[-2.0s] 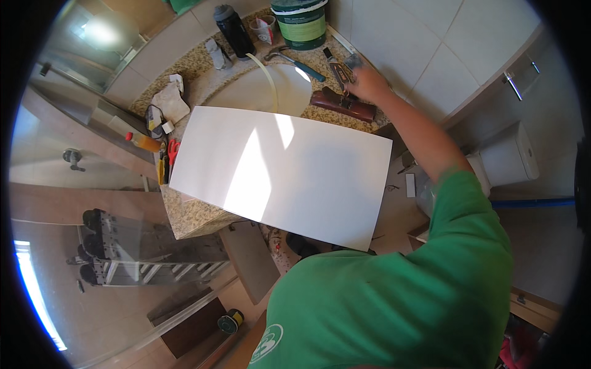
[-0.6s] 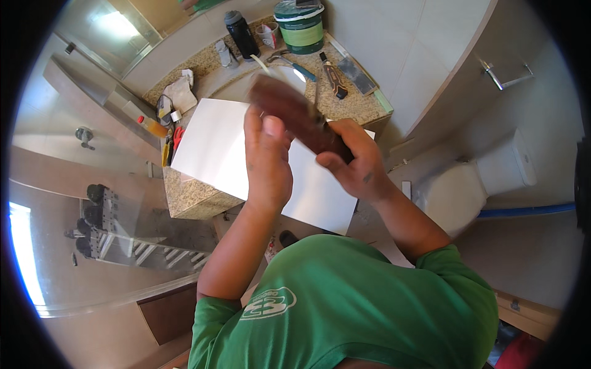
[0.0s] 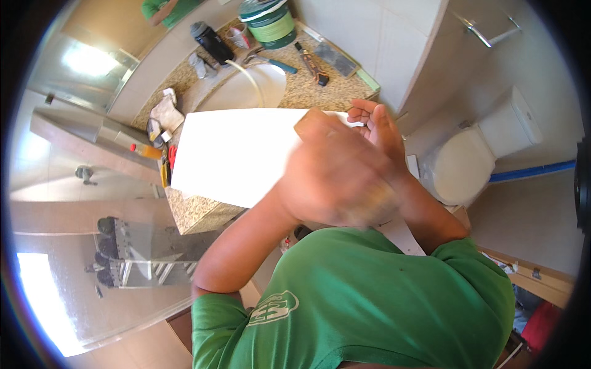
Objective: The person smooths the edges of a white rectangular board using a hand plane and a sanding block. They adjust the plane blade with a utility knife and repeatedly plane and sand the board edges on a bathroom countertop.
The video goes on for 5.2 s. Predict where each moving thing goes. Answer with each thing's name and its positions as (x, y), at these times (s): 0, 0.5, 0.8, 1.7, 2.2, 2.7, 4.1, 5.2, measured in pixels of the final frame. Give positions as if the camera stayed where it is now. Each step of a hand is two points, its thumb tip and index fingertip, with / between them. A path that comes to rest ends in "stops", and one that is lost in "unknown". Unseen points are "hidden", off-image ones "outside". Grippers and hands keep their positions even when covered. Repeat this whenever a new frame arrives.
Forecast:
wooden hand plane: (344, 166) (388, 131) (372, 137) (292, 111) (276, 121) (260, 128) (254, 100) (318, 60)
left hand: (369, 189)/(374, 170) (398, 190)/(409, 202) (383, 200)/(398, 207) (310, 121)/(293, 89) (188, 103)/(214, 78) (205, 158)/(205, 99) (205, 73)/(225, 52) (311, 106)/(310, 82)
right hand: (378, 108)/(354, 103) (418, 129)/(399, 133) (398, 124)/(378, 125) (411, 109)/(394, 132) (356, 133)/(364, 111) (308, 169)/(293, 125) (315, 126)/(303, 110) (370, 75)/(302, 94)

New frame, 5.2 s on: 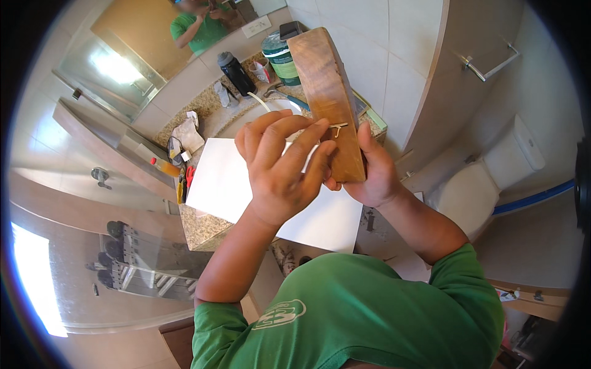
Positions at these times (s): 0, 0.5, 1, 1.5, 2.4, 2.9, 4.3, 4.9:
wooden hand plane: (330, 103) (320, 111) (339, 119) (269, 176) (281, 154) (303, 142) (273, 190) (239, 222)
left hand: (322, 142)/(322, 123) (315, 151)/(314, 145) (304, 208)/(304, 199) (244, 199)/(198, 155) (229, 182)/(238, 141) (297, 172)/(285, 143) (244, 184)/(274, 173) (211, 217)/(237, 198)
right hand: (371, 117)/(316, 132) (357, 125)/(313, 141) (374, 120)/(316, 144) (316, 179)/(304, 141) (312, 184)/(315, 149) (338, 135)/(297, 170) (295, 180)/(294, 220) (325, 111)/(335, 99)

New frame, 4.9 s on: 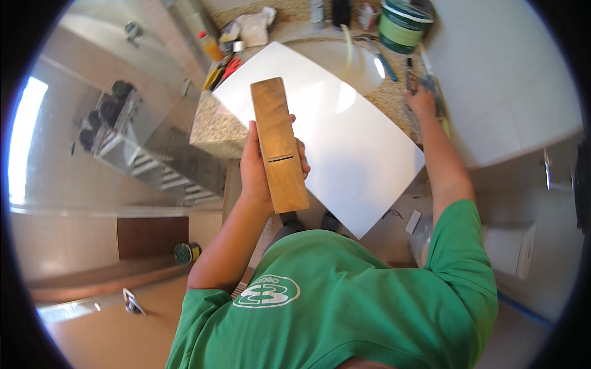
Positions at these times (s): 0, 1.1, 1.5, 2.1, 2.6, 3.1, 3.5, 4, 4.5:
wooden hand plane: (279, 146) (268, 117) (272, 116) (274, 114) (270, 119) (273, 119) (280, 117) (284, 116) (258, 126)
black and orange utility knife: (411, 79) (369, 143) (367, 141) (359, 132) (371, 133) (371, 142) (366, 140) (364, 137) (415, 94)
left hand: (249, 123)/(292, 119) (230, 97)/(276, 98) (232, 94)/(280, 94) (237, 93)/(282, 95) (236, 99)/(277, 93) (237, 97)/(281, 102) (240, 95)/(286, 100) (245, 95)/(289, 99) (237, 109)/(280, 100)
right hand: (405, 91)/(418, 88) (427, 174)/(413, 127) (427, 171)/(411, 124) (419, 164)/(406, 124) (430, 162)/(416, 125) (430, 173)/(417, 132) (424, 168)/(410, 132) (422, 165)/(411, 135) (447, 118)/(440, 110)

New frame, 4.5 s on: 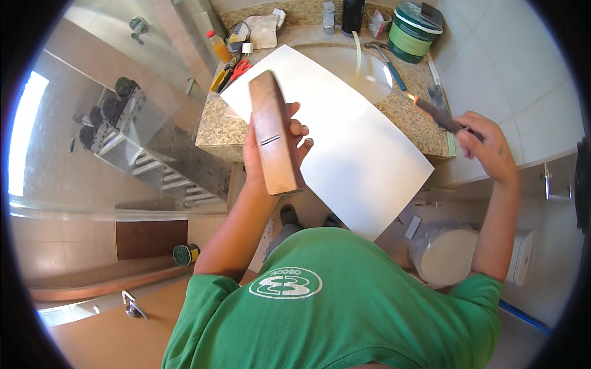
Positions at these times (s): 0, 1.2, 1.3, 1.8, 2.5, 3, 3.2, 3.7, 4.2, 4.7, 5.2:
wooden hand plane: (274, 133) (256, 171) (259, 165) (268, 140) (341, 103) (348, 99) (347, 99) (338, 102) (356, 94) (333, 130) (342, 106)
black and orange utility knife: (430, 110) (419, 108) (418, 108) (420, 115) stops
left hand: (252, 114)/(297, 108) (186, 167)/(268, 110) (196, 150)/(262, 107) (206, 142)/(261, 111) (312, 141)/(304, 126) (351, 152)/(350, 131) (354, 154)/(359, 130) (354, 150)/(342, 139) (327, 140)/(317, 137) (265, 156)/(259, 141) (255, 176)/(247, 156)
right hand: (460, 134)/(452, 125) (421, 125)/(430, 121) (421, 124)/(430, 117) (371, 167)/(362, 129) (400, 164)/(322, 140) (394, 164)/(339, 129) (393, 164)/(339, 128) (390, 159)/(334, 130) (414, 136)/(337, 130) (382, 176)/(402, 110) (391, 166)/(415, 98)

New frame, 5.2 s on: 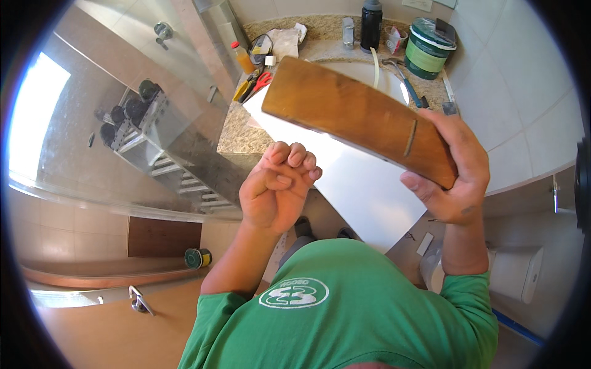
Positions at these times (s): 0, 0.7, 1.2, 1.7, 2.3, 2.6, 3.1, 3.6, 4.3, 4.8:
wooden hand plane: (360, 120) (354, 164) (345, 149) (368, 109) (373, 101) (352, 121) (353, 148) (315, 156) (297, 135) (292, 123)
black and orange utility knife: (427, 104) (427, 104) (427, 104) (427, 104) (427, 104) (427, 104) (427, 104) (427, 104) (434, 115) (381, 175)
left hand: (279, 181)/(271, 163) (272, 169)/(280, 151) (300, 175)/(312, 179) (297, 179)/(304, 168) (301, 176)/(308, 166) (259, 155)/(232, 101) (331, 168)/(338, 107) (311, 180)/(294, 158) (294, 161)/(269, 139) (285, 149)/(262, 127)
right hand: (403, 176)/(425, 114) (395, 194)/(424, 128) (378, 186)/(396, 128) (442, 138)/(375, 142) (442, 127)/(376, 147) (383, 177)/(398, 124) (378, 181)/(385, 129) (424, 110)/(429, 112) (432, 127)/(438, 126) (406, 210)/(392, 173)

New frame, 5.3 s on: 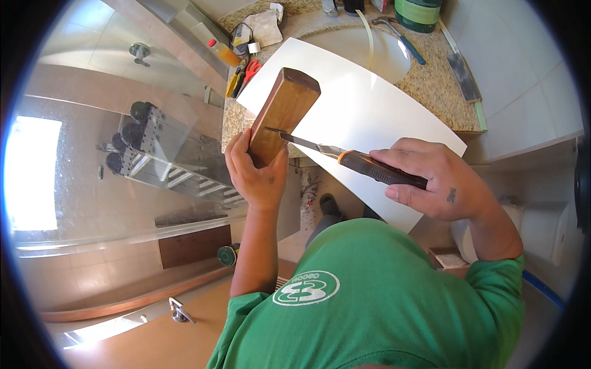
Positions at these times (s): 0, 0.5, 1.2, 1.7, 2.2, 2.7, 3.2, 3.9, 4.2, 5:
wooden hand plane: (282, 117) (278, 125) (285, 127) (290, 129) (282, 129) (258, 145) (256, 148) (275, 140) (317, 111) (252, 215)
black and orange utility knife: (362, 163) (362, 170) (349, 174) (349, 178) (373, 181) (494, 111) (469, 95) (440, 150) (438, 165) (457, 83)
left hand: (279, 147)/(248, 129) (276, 151)/(245, 135) (280, 152)/(252, 136) (285, 154)/(259, 137) (284, 154)/(256, 141) (271, 165)/(248, 161) (271, 169)/(248, 166) (294, 182)/(307, 120) (343, 176)/(354, 108) (263, 227)/(252, 227)
right hand: (395, 191)/(374, 157) (394, 199)/(375, 164) (374, 199)/(361, 168) (370, 202)/(363, 176) (392, 203)/(380, 174) (469, 102)/(476, 91) (455, 110)/(458, 92) (446, 144)/(421, 138) (445, 155)/(418, 151) (448, 84)/(449, 83)

